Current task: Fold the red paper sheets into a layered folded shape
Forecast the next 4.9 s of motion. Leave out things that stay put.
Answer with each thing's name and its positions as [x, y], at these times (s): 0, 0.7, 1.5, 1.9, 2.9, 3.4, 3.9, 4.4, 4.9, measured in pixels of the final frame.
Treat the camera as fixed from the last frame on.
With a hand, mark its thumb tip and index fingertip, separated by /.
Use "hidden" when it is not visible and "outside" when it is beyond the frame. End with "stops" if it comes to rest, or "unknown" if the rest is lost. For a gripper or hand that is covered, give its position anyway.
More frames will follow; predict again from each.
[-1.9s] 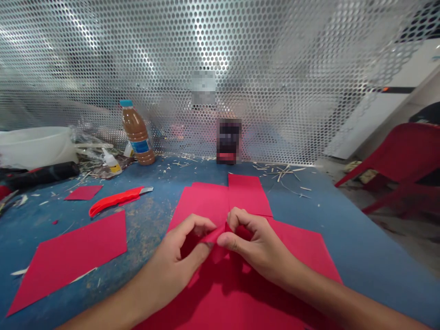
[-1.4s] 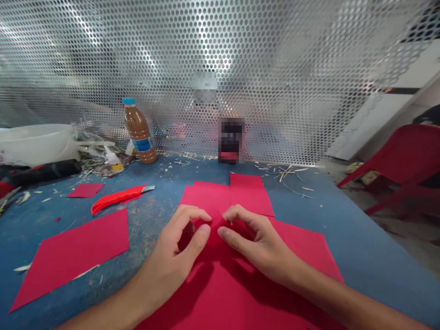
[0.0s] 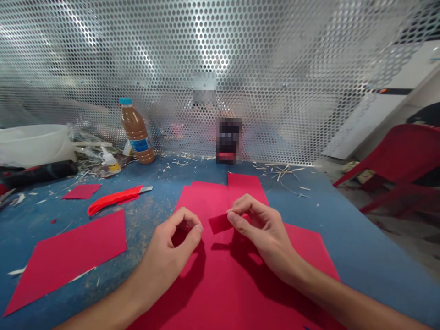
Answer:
small folded red paper: [221, 223] [211, 223] [214, 225] [214, 231] [214, 238] [217, 234] [218, 234] [219, 235] [215, 226]
left hand: [201, 223]/[200, 234] [198, 226]/[196, 232] [202, 232]/[204, 240] [209, 235]/[209, 206] [208, 235]/[210, 244] [211, 233]/[213, 242] [213, 234]/[214, 242] [214, 233]/[216, 241] [212, 224]/[210, 225]
right hand: [231, 211]/[236, 222] [220, 228]/[226, 214] [219, 234]/[222, 228] [217, 237]/[221, 241] [218, 237]/[219, 246] [219, 234]/[221, 245] [221, 234]/[222, 244] [221, 234]/[222, 243] [217, 224]/[217, 229]

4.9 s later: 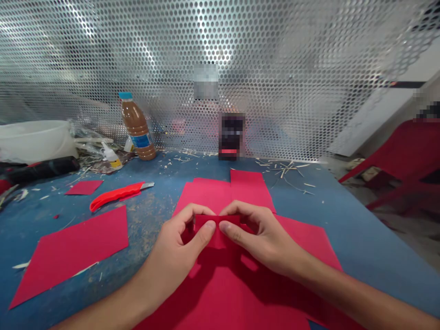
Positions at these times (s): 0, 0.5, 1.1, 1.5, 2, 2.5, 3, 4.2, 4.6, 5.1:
small folded red paper: [217, 223] [212, 225] [208, 228] [209, 229] [210, 231] [215, 232] [215, 233] [210, 229] [207, 234] [217, 234]
small torn red paper piece: hidden hidden hidden hidden hidden [187, 232] [184, 232] [195, 223] [183, 212] [145, 193]
left hand: [214, 221]/[212, 222] [198, 223]/[204, 207] [193, 251]/[207, 228] [196, 253]/[206, 234] [196, 251]/[203, 237] [183, 228]/[186, 224] [180, 228]/[177, 232] [202, 228]/[207, 226] [192, 217]/[197, 209] [147, 194]/[150, 197]
right hand: [220, 221]/[219, 226] [225, 223]/[216, 209] [223, 244]/[208, 236] [225, 246]/[208, 237] [226, 245]/[208, 238] [225, 240]/[208, 227] [223, 247]/[211, 241] [215, 239]/[217, 236] [216, 234]/[218, 241] [214, 238]/[208, 234]

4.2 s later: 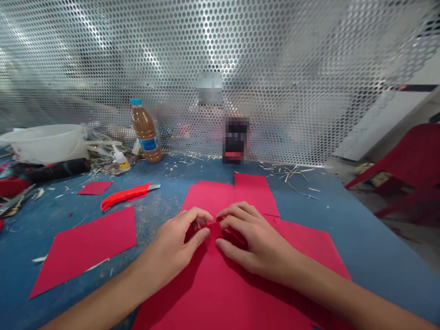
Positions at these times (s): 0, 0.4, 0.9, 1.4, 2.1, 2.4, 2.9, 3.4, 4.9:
orange utility knife: [129, 194] [129, 194] [129, 194] [128, 191] [127, 188] [123, 186] [134, 191] [135, 188] [131, 190]
small folded red paper: [215, 231] [212, 235] [222, 235] [228, 235] [229, 235] [228, 235] [228, 235] hidden [220, 241]
small torn red paper piece: [201, 225] [188, 214] [152, 195] [144, 193] [136, 191] stops
left hand: [207, 229]/[212, 227] [198, 219]/[203, 211] [156, 196]/[157, 199] unknown
right hand: [220, 241]/[222, 238] [221, 235]/[223, 242] [219, 240]/[213, 236] [222, 238]/[219, 246] [223, 237]/[219, 245] [223, 237]/[219, 246] [223, 238]/[219, 246] [255, 181]/[254, 193] [215, 233]/[217, 239]

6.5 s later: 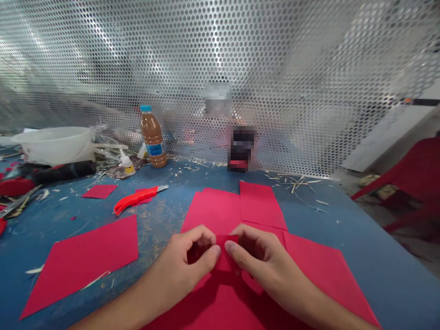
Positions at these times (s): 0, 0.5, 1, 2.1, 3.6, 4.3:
right hand: [223, 241]/[230, 257] [224, 241]/[231, 257] [224, 241]/[231, 256] [224, 242]/[231, 257] [227, 243]/[236, 263] [232, 243]/[241, 259]

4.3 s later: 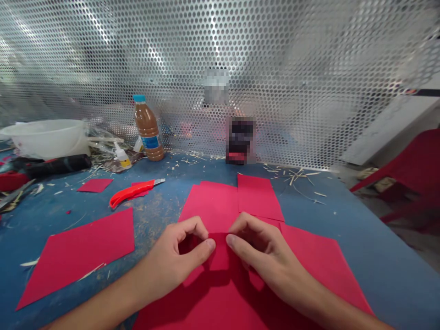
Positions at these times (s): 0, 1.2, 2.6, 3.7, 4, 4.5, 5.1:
small folded red paper: [219, 250] [216, 242] [211, 244] [215, 247] [215, 247] [213, 246] [215, 243]
left hand: [214, 239]/[202, 250] [209, 234]/[195, 247] [202, 234]/[198, 240] [203, 266]/[205, 272] [195, 273]/[207, 272] [195, 271]/[202, 277] [192, 268]/[209, 267]
right hand: [227, 234]/[236, 249] [222, 237]/[231, 252] [222, 248]/[216, 253] [232, 243]/[214, 255] [228, 246]/[218, 252] [225, 240]/[219, 242] [232, 244]/[218, 242]

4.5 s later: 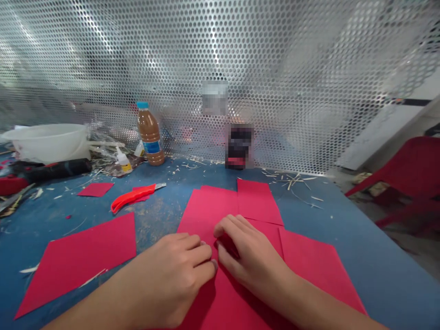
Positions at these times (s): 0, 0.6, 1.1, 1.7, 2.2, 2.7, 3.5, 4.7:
small folded red paper: [215, 251] [217, 248] [219, 244] [223, 238] [226, 241] [221, 245] [219, 254] [217, 243]
left hand: [198, 276]/[205, 282] [195, 274]/[211, 272] [194, 269]/[217, 267] [213, 242]/[226, 232] [210, 248]/[222, 254] [218, 257]/[221, 258] [212, 287]/[211, 289] [213, 298]/[220, 277]
right hand: [227, 245]/[221, 247] [234, 249]/[221, 247] [239, 250]/[223, 246] [237, 249]/[229, 252] [239, 250]/[232, 256] [234, 251]/[224, 254] [230, 250]/[225, 258] [223, 236]/[220, 241]

